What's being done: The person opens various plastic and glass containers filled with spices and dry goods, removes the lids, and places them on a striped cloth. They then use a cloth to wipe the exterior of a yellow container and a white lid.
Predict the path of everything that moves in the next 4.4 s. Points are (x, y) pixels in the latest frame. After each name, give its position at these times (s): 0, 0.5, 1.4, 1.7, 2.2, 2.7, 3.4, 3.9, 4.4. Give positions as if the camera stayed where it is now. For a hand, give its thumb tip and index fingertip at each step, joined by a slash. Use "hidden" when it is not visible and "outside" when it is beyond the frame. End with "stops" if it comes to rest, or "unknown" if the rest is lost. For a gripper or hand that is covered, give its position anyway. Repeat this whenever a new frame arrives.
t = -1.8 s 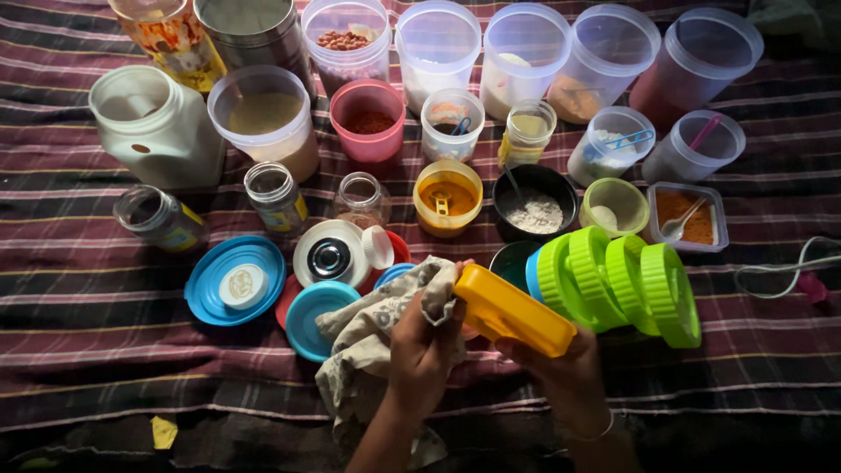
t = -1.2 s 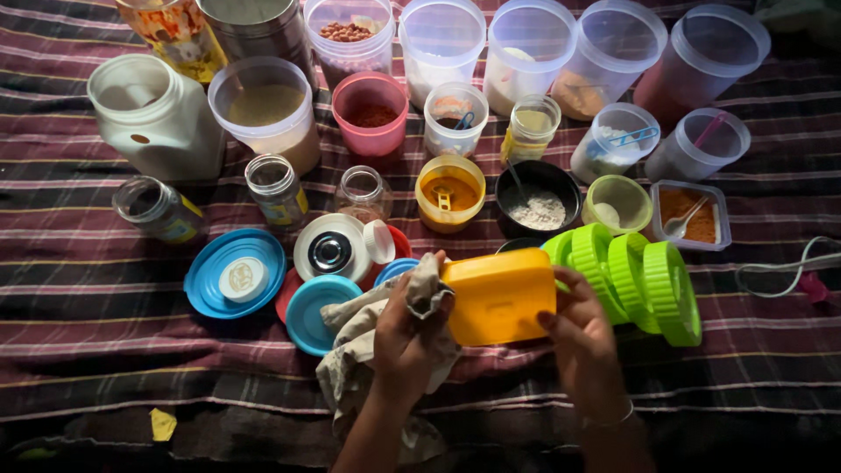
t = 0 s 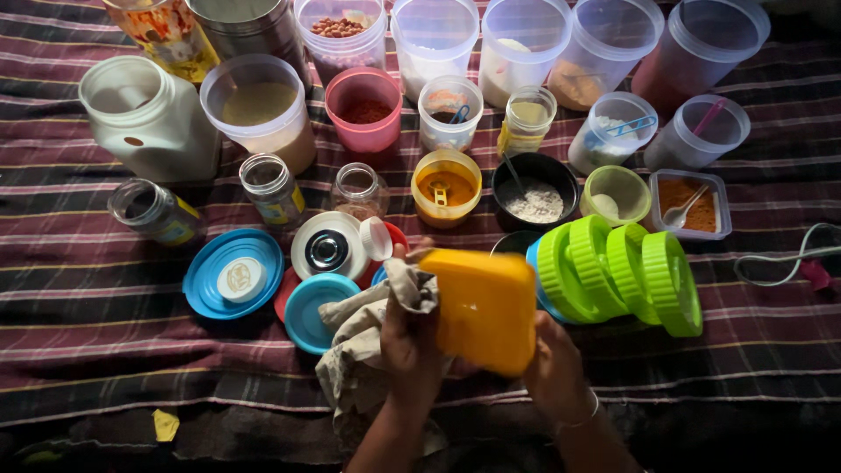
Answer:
yellow square lid: (480, 310) (496, 300) (229, 291) (129, 278) (92, 295) (131, 276) (140, 300) stops
patterned beige wiping cloth: (365, 342) (368, 342) (299, 385) (273, 371) (283, 363) (319, 346) (314, 362) (383, 315) (379, 353)
small white jar cap: (240, 279) (240, 279) (240, 279) (240, 279) (240, 279) (230, 273) (215, 266) hidden hidden
clear round plastic lid: hidden hidden (457, 290) (457, 289) (454, 290) (455, 278) (451, 285) (456, 277) (452, 271)
left hand: (437, 302)/(408, 254) (431, 313)/(440, 301) (248, 376)/(221, 346) (170, 331)/(176, 290) (187, 297)/(165, 269) (285, 268)/(251, 229) (250, 253)/(201, 254) (432, 319)/(393, 271) (475, 359)/(490, 301)
right hand: (534, 315)/(498, 307) (557, 311)/(537, 274) (506, 288)/(480, 277) (495, 293)/(479, 280) (491, 300)/(477, 288) (491, 304)/(478, 293) (497, 294)/(483, 283) (499, 296)/(468, 289) (511, 306)/(479, 293)

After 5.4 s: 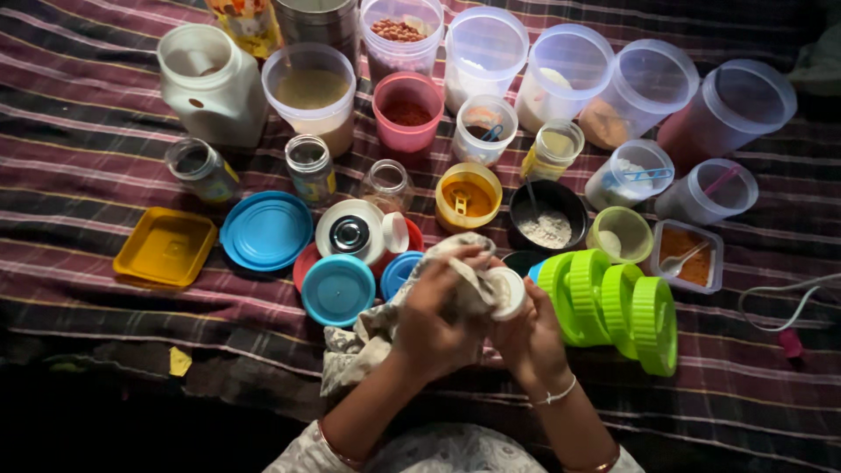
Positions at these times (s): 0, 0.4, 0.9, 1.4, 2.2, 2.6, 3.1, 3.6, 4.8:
patterned beige wiping cloth: (392, 318) (401, 310) (403, 306) (420, 325) (424, 325) (426, 327) (426, 326) (429, 323) (389, 322)
small white jar cap: (505, 293) (506, 269) (501, 274) (470, 269) (485, 258) (478, 255) (492, 256) (488, 269) (497, 270)
left hand: (480, 309)/(482, 263) (490, 328)/(503, 267) (477, 300)/(486, 249) (454, 272)/(452, 244) (465, 266)/(467, 239) (462, 265)/(468, 238) (465, 269)/(462, 248) (461, 261)/(450, 242) (481, 318)/(491, 271)
right hand: (531, 279)/(492, 266) (524, 272)/(498, 249) (531, 271)/(501, 247) (482, 274)/(472, 238) (493, 269)/(487, 234) (479, 277)/(479, 233) (510, 260)/(502, 248) (512, 267)/(478, 258) (493, 300)/(494, 247)

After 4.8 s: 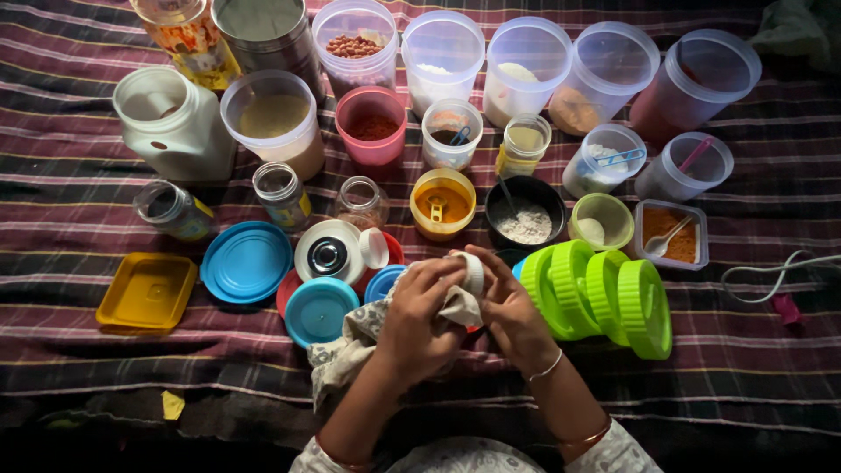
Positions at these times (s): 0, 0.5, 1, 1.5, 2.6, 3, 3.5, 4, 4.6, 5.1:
patterned beige wiping cloth: (368, 339) (365, 343) (360, 346) (389, 342) (372, 353) (369, 344) (355, 349) stops
small white jar cap: (469, 273) (466, 279) (460, 286) (474, 270) (455, 252) stops
clear round plastic lid: hidden hidden hidden (426, 293) (419, 301) (424, 296) (466, 293) (468, 285) (468, 287) (473, 281)
left hand: (461, 323)/(464, 275) (458, 324)/(459, 292) (453, 338)/(461, 308) (409, 299)/(404, 284) (365, 271)/(360, 269) (327, 268)/(335, 263) (449, 326)/(459, 288) (477, 329)/(449, 277) (487, 357)/(462, 281) (488, 358)/(468, 297)
right hand: (472, 302)/(470, 248) (471, 304)/(469, 255) (475, 291)/(460, 270) (474, 280)/(482, 246) (409, 342)/(415, 269) (430, 319)/(436, 258) (503, 269)/(441, 266) (502, 275)/(446, 269) (500, 284)/(450, 272) (510, 273)/(456, 261)

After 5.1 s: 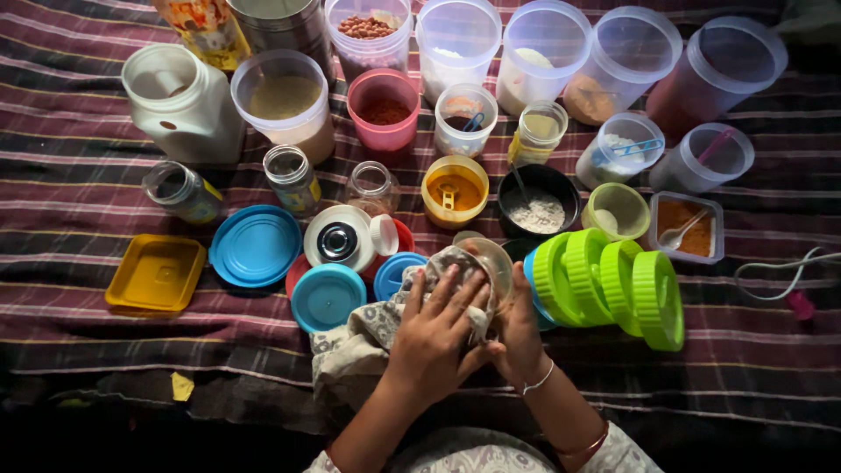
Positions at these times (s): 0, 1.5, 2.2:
left hand: (500, 347)/(480, 286) (497, 353)/(468, 299) (512, 362)/(501, 310)
right hand: (523, 262)/(467, 250) (526, 265)/(469, 258) (521, 270)/(471, 272)

